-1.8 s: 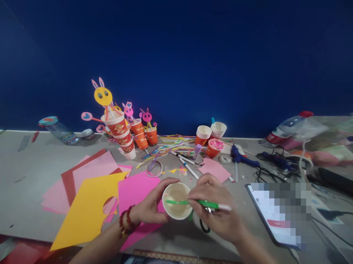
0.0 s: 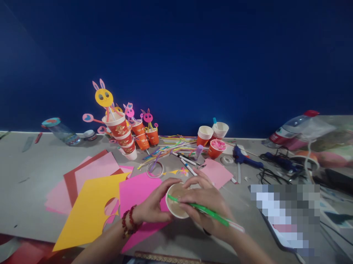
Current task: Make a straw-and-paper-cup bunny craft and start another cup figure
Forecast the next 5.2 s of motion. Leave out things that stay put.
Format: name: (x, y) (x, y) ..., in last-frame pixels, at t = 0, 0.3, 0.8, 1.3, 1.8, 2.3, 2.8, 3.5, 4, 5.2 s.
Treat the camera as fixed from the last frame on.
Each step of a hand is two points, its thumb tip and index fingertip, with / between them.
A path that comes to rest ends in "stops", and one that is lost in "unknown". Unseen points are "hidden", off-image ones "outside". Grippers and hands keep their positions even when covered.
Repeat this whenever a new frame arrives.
red paper cup with white inside: (178, 200) (179, 203) (180, 201) (181, 203) (181, 203) (178, 197) (176, 197) (174, 198) (177, 197) (177, 211)
bundle of green and pink straws: (205, 210) (201, 208) (201, 203) (196, 197) (192, 196) (190, 195) (191, 187) (187, 196) (187, 193) (179, 197)
left hand: (177, 220)/(178, 181) (179, 223)/(181, 181) (178, 227)/(176, 186) (177, 227)/(176, 187) (171, 231)/(176, 187) (169, 215)/(172, 182) (163, 209)/(174, 183) (164, 223)/(163, 167) (168, 205)/(171, 179) (169, 237)/(173, 192)
right hand: (181, 203)/(178, 204) (180, 203)/(176, 203) (188, 201)/(187, 197) (192, 200)/(184, 199) (186, 201)/(183, 203) (195, 207)/(196, 203) (192, 208)/(197, 209) (196, 208)/(188, 205) (194, 207)/(190, 208) (188, 208)/(183, 205)

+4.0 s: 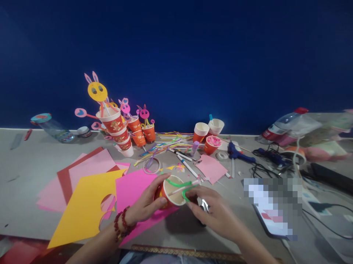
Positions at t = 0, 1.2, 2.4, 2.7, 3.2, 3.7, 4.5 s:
red paper cup with white inside: (173, 191) (173, 205) (173, 203) (174, 202) (173, 199) (171, 202) (172, 195)
bundle of green and pink straws: (183, 187) (175, 191) (179, 192) (182, 194) (181, 201) (186, 196) (183, 185)
left hand: (165, 200)/(167, 175) (165, 229)/(169, 187) (169, 230)/(173, 186) (172, 232)/(174, 187) (170, 226)/(170, 182) (168, 238)/(163, 181) (173, 224)/(157, 169)
right hand: (190, 200)/(185, 201) (183, 201)/(179, 199) (179, 197)/(180, 198) (181, 197)/(180, 200) (181, 207)/(175, 197) (176, 200)/(168, 196) (180, 187)/(178, 182)

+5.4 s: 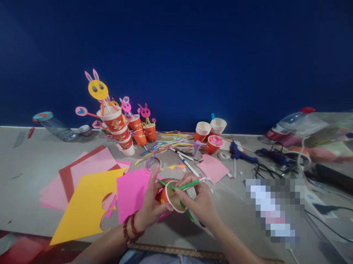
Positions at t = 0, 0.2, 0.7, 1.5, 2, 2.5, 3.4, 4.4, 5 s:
red paper cup with white inside: (174, 197) (174, 197) (173, 197) (173, 194) (169, 194) (166, 190) (166, 189) (165, 189) (173, 198)
bundle of green and pink straws: (186, 186) (186, 186) (186, 186) (179, 183) (171, 181) (169, 178) (170, 180) (164, 176) (182, 190)
left hand: (170, 209)/(156, 164) (169, 209)/(157, 166) (170, 211)/(167, 173) (164, 203)/(164, 169) (170, 214)/(160, 173) (165, 205)/(158, 171) (161, 205)/(156, 170) (160, 200)/(155, 170) (175, 221)/(157, 169)
right hand: (177, 188)/(180, 189) (176, 188)/(179, 189) (175, 189)/(177, 189) (182, 187)/(181, 183) (181, 207)/(187, 214) (182, 207)/(188, 215) (182, 203)/(184, 212) (180, 200)/(179, 207) (175, 195)/(171, 188)

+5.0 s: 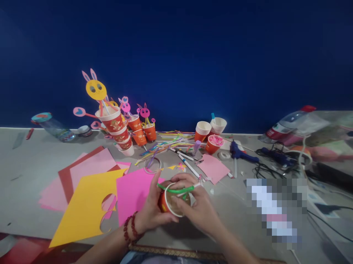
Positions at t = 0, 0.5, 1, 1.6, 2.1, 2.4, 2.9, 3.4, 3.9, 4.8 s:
red paper cup with white inside: (173, 199) (175, 200) (174, 207) (175, 209) (171, 214) (172, 216) (170, 215) (170, 214) (171, 213) (171, 198)
bundle of green and pink straws: (182, 191) (187, 191) (183, 195) (182, 199) (175, 200) (178, 202) (178, 204) (181, 209) (180, 210) (174, 184)
left hand: (176, 223)/(157, 170) (160, 190)/(162, 178) (162, 188)/(165, 193) (165, 191)/(170, 194) (165, 187)/(168, 195) (168, 188)/(170, 195) (169, 186)/(168, 194) (165, 194)/(172, 194) (170, 208)/(178, 196) (171, 214)/(171, 182)
right hand: (175, 196)/(171, 189) (180, 193)/(176, 190) (179, 198)/(174, 197) (175, 198)/(171, 201) (180, 198)/(172, 200) (176, 199)/(173, 204) (177, 202)/(169, 201) (176, 200)/(171, 200) (177, 200)/(177, 205) (177, 213)/(173, 221)

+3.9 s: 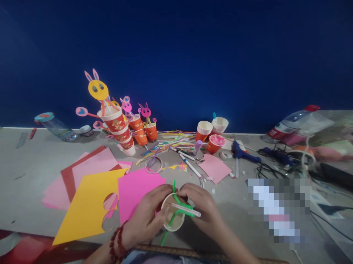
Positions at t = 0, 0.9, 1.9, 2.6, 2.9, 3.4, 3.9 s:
red paper cup with white inside: (173, 213) (173, 197) (170, 199) (171, 203) (172, 205) (173, 200) (172, 198)
bundle of green and pink straws: (182, 209) (175, 183) (178, 186) (179, 193) (181, 192) (182, 190) (180, 187)
left hand: (172, 207)/(179, 195) (173, 213)/(173, 182) (170, 217)/(166, 183) (171, 227)/(165, 184) (177, 237)/(168, 183) (176, 229)/(170, 181) (173, 220)/(169, 183)
right hand: (179, 199)/(179, 204) (179, 213)/(175, 221) (175, 216)/(177, 216) (179, 222)/(177, 216) (178, 224)/(179, 225) (178, 219)/(178, 218) (177, 219)/(178, 212)

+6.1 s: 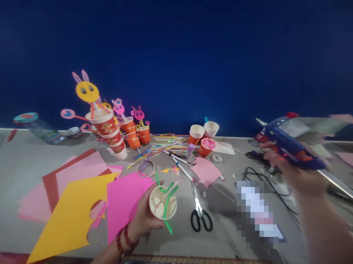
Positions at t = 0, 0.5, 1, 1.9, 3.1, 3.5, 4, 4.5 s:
bundle of green and pink straws: (168, 195) (166, 189) (167, 191) (171, 195) (169, 189) stops
blue hot glue gun: (290, 147) (242, 203) (198, 220) (200, 221) (202, 221) (201, 221) (202, 221) hidden
left hand: (164, 228)/(158, 185) (164, 225)/(154, 182) (166, 229)/(154, 181) (170, 229)/(159, 183) (170, 220)/(158, 181) stops
right hand: (268, 152)/(272, 151) (221, 202)/(217, 202) (197, 226)/(195, 223) (201, 225)/(202, 220) (198, 228)/(206, 228) stops

